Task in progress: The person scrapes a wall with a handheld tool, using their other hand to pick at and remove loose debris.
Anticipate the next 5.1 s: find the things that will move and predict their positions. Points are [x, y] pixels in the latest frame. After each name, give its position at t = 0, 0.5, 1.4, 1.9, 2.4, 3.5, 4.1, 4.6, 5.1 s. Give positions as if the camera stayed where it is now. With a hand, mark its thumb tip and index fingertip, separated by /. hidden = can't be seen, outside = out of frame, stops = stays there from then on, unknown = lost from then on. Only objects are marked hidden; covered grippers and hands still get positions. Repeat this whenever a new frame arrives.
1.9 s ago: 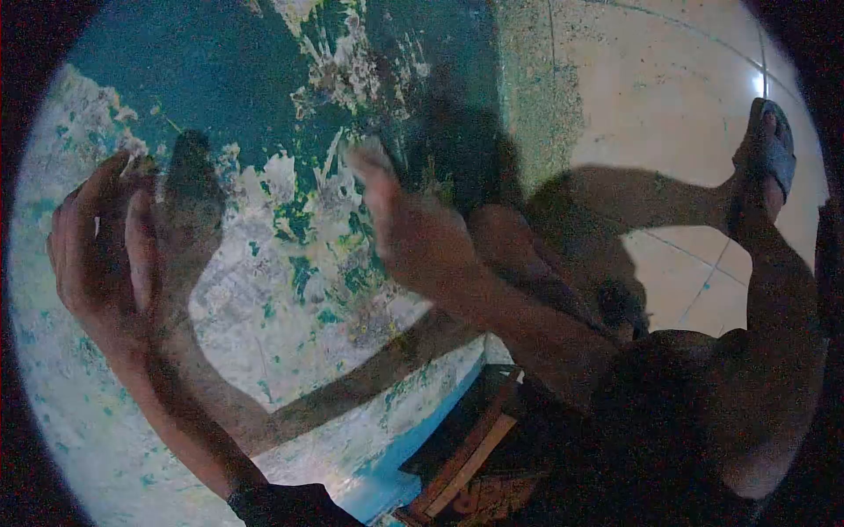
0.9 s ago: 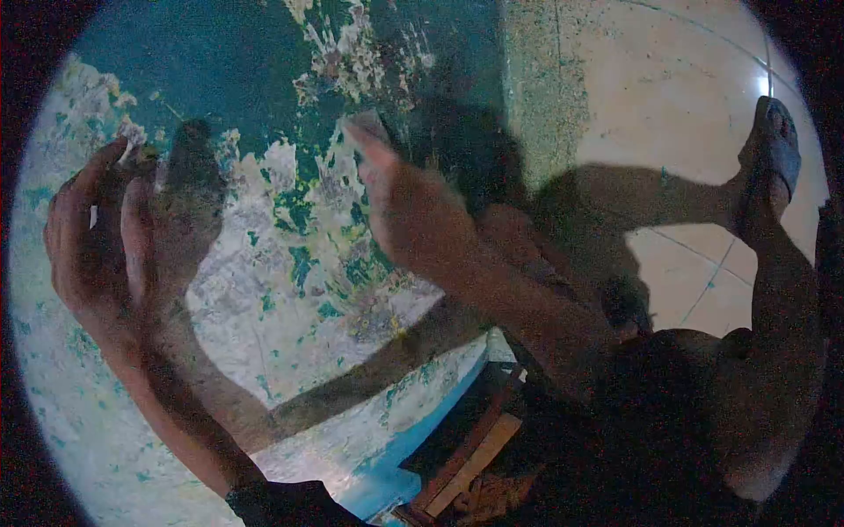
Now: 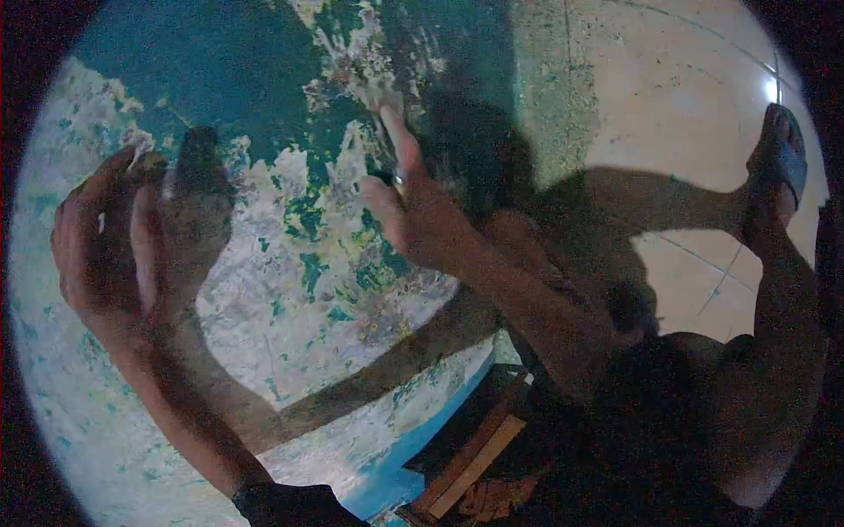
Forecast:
metal paint scraper: [390, 132] [337, 191] [315, 158] [339, 40] [363, 106] [386, 63] [383, 50] [361, 43] [349, 35]
left hand: [136, 192]/[122, 154] [136, 194]/[123, 154] [132, 186]/[121, 147] [141, 185]/[127, 146] [133, 184]/[122, 148] [147, 190]/[133, 153] [143, 179]/[132, 149] [148, 174]/[137, 139] [172, 178]/[159, 140]
right hand: [374, 175]/[387, 110] [363, 247]/[347, 193] [346, 187]/[327, 133] [371, 92]/[352, 37] [395, 148]/[373, 109] [406, 106]/[394, 72] [399, 98]/[390, 66] [374, 69]/[352, 46] [366, 56]/[347, 31]

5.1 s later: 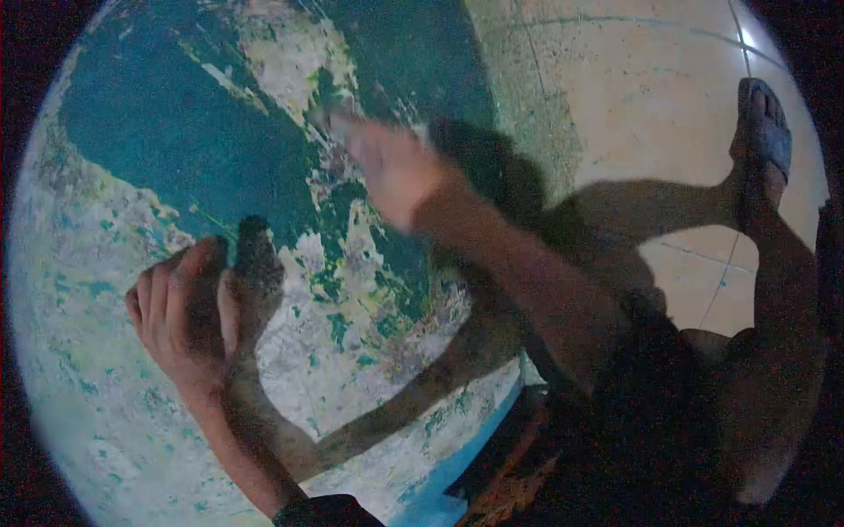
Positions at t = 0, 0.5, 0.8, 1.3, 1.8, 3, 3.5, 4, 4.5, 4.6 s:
metal paint scraper: [336, 126] [350, 98] [353, 104] [353, 92] [341, 100] [373, 74] [355, 122] [343, 106] [343, 97] [352, 119]
right hand: [354, 144]/[334, 122] [382, 148]/[359, 115] [378, 146]/[355, 109] [382, 139]/[355, 103] [376, 152]/[347, 122] [389, 112]/[379, 63] [374, 151]/[351, 114] [363, 138]/[338, 111] [364, 143]/[334, 105] [375, 164]/[350, 123]

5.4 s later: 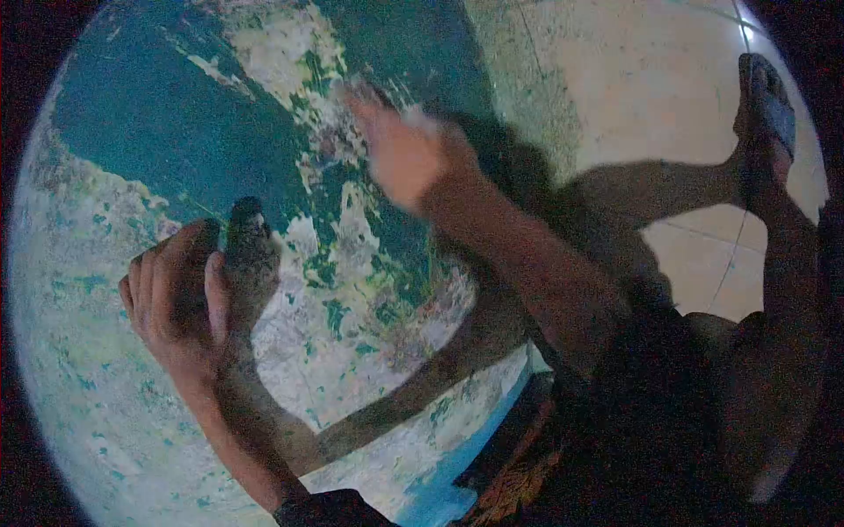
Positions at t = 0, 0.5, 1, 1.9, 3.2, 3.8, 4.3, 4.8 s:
metal paint scraper: [364, 97] [312, 147] [259, 301] [288, 245] [328, 106] [335, 115] [356, 101] [364, 104]
left hand: [211, 254]/[193, 227] [208, 255]/[186, 219] [220, 308]/[208, 307] [203, 302]/[186, 236] [230, 253]/[220, 235] [238, 246]/[220, 225] [241, 241]/[226, 224] [242, 247]/[230, 226]
right hand: [382, 135]/[351, 88] [339, 187]/[312, 157] [303, 304]/[258, 292] [332, 250]/[283, 217] [342, 128]/[329, 107] [348, 136]/[330, 111] [375, 140]/[363, 110] [375, 141]/[352, 104]

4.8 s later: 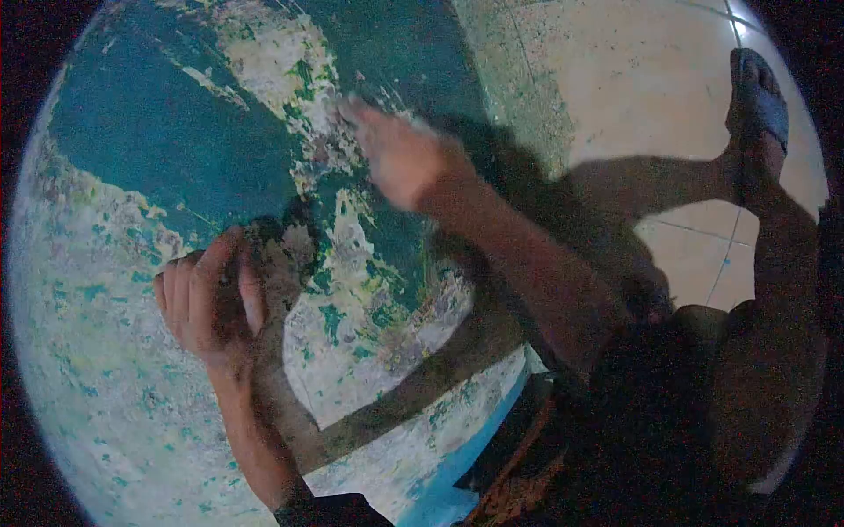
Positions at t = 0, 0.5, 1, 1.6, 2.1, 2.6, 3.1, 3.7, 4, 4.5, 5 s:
metal paint scraper: [356, 112] [346, 101] [336, 70] [348, 101] [329, 78] [321, 84] [324, 131] [335, 152] [336, 162] [330, 153] [312, 103]
right hand: [367, 148]/[344, 112] [363, 139]/[351, 117] [347, 105]/[333, 86] [354, 128]/[346, 100] [339, 129]/[332, 95] [337, 124]/[321, 91] [347, 169]/[328, 141] [354, 185]/[333, 155] [362, 204]/[342, 173] [346, 185]/[322, 145] [329, 144]/[304, 107]

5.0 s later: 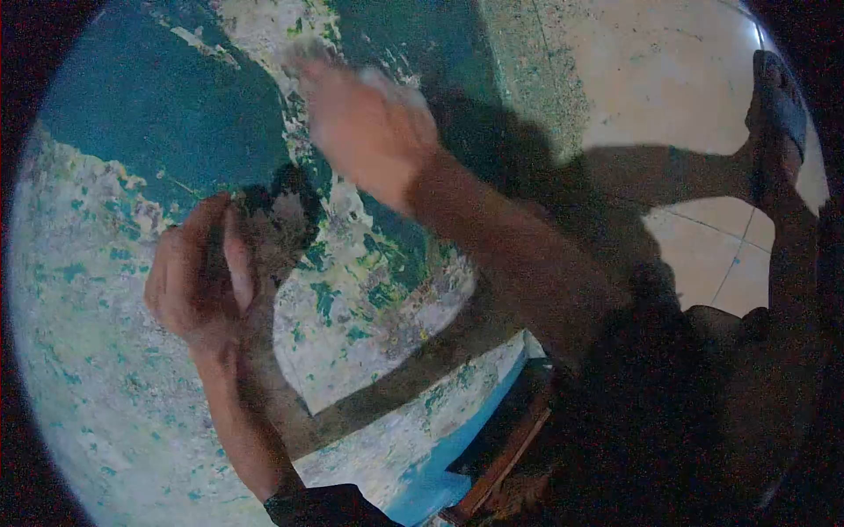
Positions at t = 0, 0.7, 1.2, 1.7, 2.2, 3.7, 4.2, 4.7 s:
metal paint scraper: [310, 61] [322, 93] [312, 118] [307, 117] [315, 102] [304, 102] [287, 70] [266, 43]
right hand: [326, 104]/[300, 65] [337, 139]/[317, 96] [328, 169]/[293, 119] [316, 165]/[296, 116] [324, 142]/[307, 100] [312, 115]/[297, 85] [293, 121]/[279, 85] [277, 80]/[257, 49]

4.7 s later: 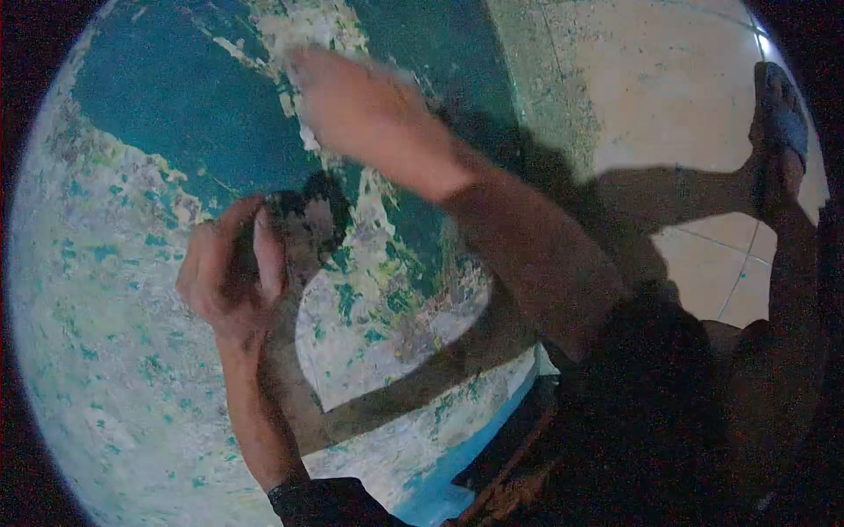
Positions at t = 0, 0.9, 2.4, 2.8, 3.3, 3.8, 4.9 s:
metal paint scraper: [305, 61] [286, 33] [282, 66] [355, 142] [391, 128] [401, 49] [366, 203]
right hand: [315, 96]/[295, 65] [296, 71]/[282, 46] [295, 85]/[284, 67] [375, 175]/[351, 144] [401, 146]/[392, 108] [405, 77]/[394, 55] [388, 250]/[368, 195]

